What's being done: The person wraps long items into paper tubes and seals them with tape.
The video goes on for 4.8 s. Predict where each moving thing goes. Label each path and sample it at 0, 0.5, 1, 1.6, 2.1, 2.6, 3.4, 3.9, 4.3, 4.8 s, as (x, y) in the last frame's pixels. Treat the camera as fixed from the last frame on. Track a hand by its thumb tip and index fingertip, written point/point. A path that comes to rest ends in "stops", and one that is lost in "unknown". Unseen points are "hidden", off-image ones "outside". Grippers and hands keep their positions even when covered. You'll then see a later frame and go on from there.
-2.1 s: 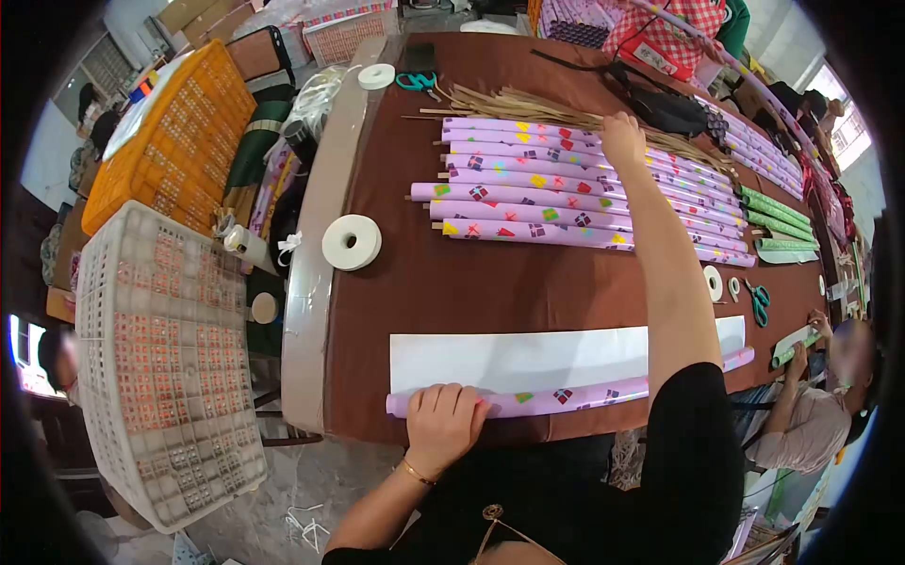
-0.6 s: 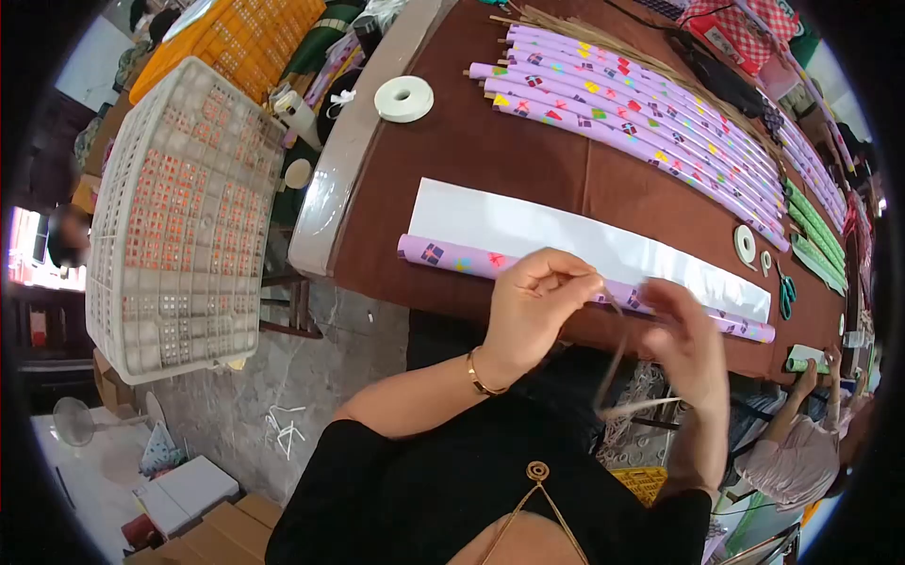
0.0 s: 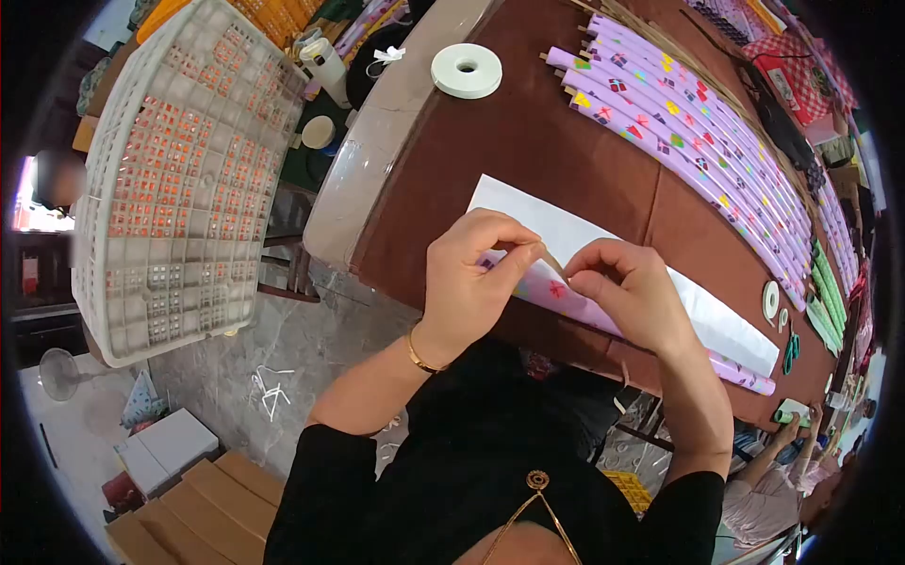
long brown paper strip: (611, 332) (605, 290) (594, 268) (594, 265) (595, 266) (615, 241) (646, 254) (643, 251) (645, 252) (649, 257)
left hand: (532, 248)/(529, 239) (518, 248)/(499, 211) (510, 248)/(499, 210) (506, 246)/(499, 210) (503, 244)/(498, 210) (505, 240)/(496, 193) (497, 240)/(494, 199) stops
right hand: (573, 279)/(571, 280) (556, 221)/(556, 229) (531, 207)/(536, 214) (531, 205)/(539, 214) (530, 202)/(541, 213) (628, 251)/(630, 268) (660, 266)/(667, 279) (660, 268)/(673, 244) (531, 266)/(538, 206) (641, 312)/(657, 267)

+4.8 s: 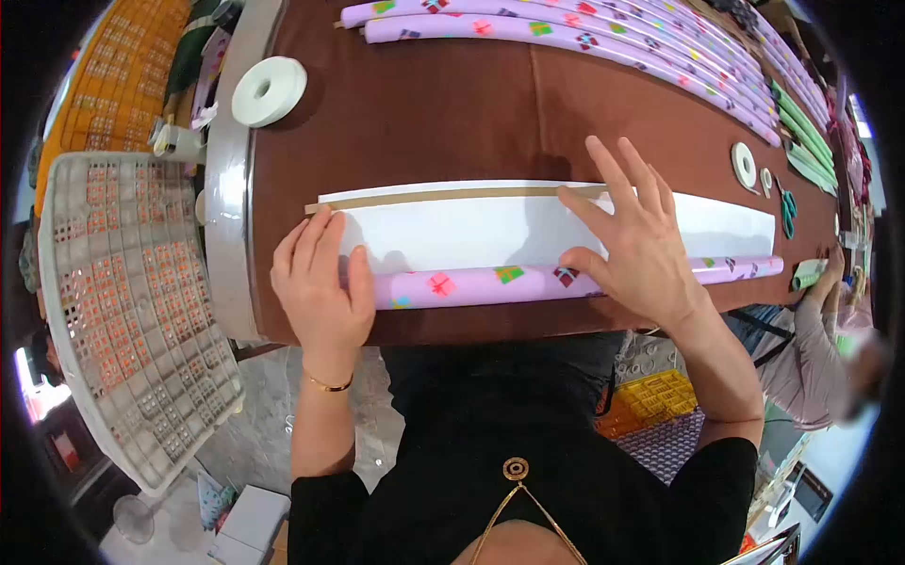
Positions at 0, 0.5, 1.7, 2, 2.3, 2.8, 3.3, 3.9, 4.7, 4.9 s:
long brown paper strip: (549, 191) (557, 192) (559, 219) (558, 217) (556, 219) (553, 220) (523, 218) (521, 215) (520, 214) (507, 213)
purple patterned wrapping paper roll with white backing: (540, 282) (540, 282) (540, 282) (540, 282) (540, 282) (540, 282) (564, 305) (555, 304) (564, 298) (567, 297)
left hand: (357, 251)/(339, 219) (579, 241)/(597, 194) (523, 281)/(535, 232) (521, 279)/(534, 230) (522, 279)/(531, 231) (524, 278)/(533, 232) (614, 300)/(630, 262) (679, 310)/(685, 272) stops
right hand: (569, 259)/(569, 196) (613, 229)/(606, 193) (701, 224)/(702, 230) (695, 218)/(700, 223) (693, 220)/(698, 220) (583, 256)/(580, 210) (738, 222)/(748, 211) (725, 232)/(733, 217) (757, 237)/(761, 219) (751, 237)/(755, 223)

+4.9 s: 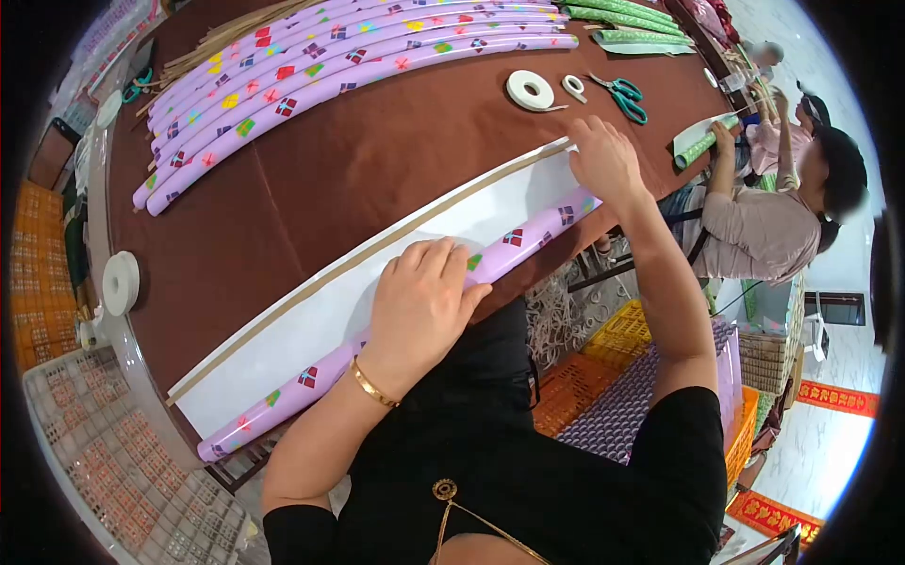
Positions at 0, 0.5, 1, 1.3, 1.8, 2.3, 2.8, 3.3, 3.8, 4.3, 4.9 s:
long brown paper strip: (314, 287) (316, 284) (302, 294) (310, 295) (291, 304) (308, 291) (322, 278) (318, 276) (300, 283) (322, 255) (276, 279)
purple patterned wrapping paper roll with white backing: (362, 345) (361, 342) (354, 351) (355, 354) (359, 344) (361, 347) (365, 344) (370, 337) (365, 333) (360, 333) (335, 365)
left hand: (483, 291)/(465, 252) (484, 290)/(463, 253) (480, 283)/(457, 235) (433, 253)/(427, 225) (370, 250)/(381, 223) (204, 328)/(210, 295) (123, 420)/(120, 396) (96, 459)/(89, 434) (74, 439)/(59, 400) (117, 385)/(105, 355) (96, 405)/(85, 370)
right hand: (579, 156)/(575, 139) (583, 138)/(568, 118) (466, 194)/(460, 175) (413, 247)/(411, 226) (506, 185)/(506, 174) (504, 192)/(504, 175) (502, 191)/(502, 173) (499, 193)/(503, 173) (488, 190)/(502, 168) (532, 142)/(528, 144) (296, 279)/(290, 250)

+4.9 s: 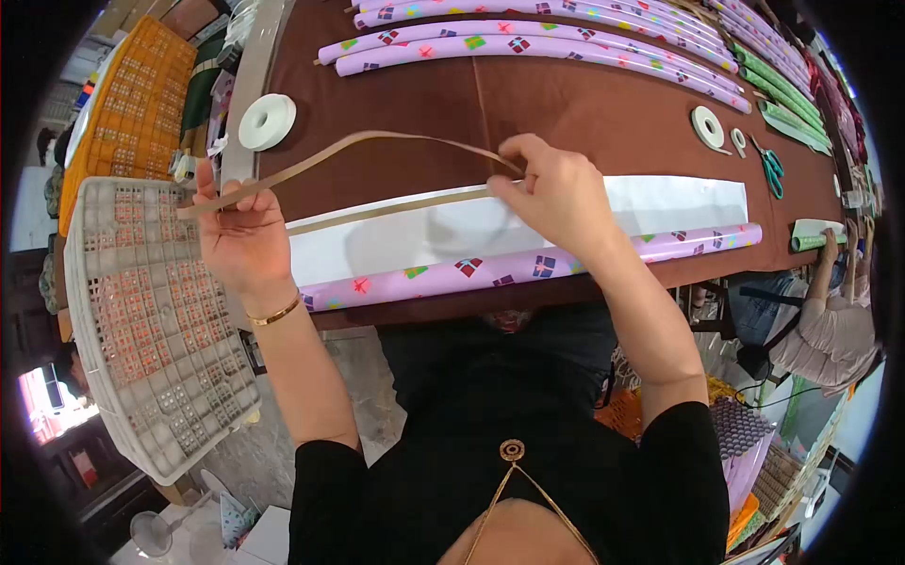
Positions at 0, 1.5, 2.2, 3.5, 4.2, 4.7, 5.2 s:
long brown paper strip: (503, 164) (507, 201) (500, 193) (504, 198) (495, 191) (501, 197) (500, 197)
left hand: (193, 203)/(202, 163) (509, 223)/(509, 209) (484, 196)/(487, 173) (484, 251)/(460, 205) (501, 269)/(473, 213) (500, 270)/(471, 211) (493, 269)/(461, 202)
right hand: (505, 179)/(509, 152) (734, 352)/(713, 335) (512, 212)/(527, 188) (581, 187)/(593, 199) (571, 170)/(580, 190) (589, 185)/(595, 192) (584, 188)/(590, 184)

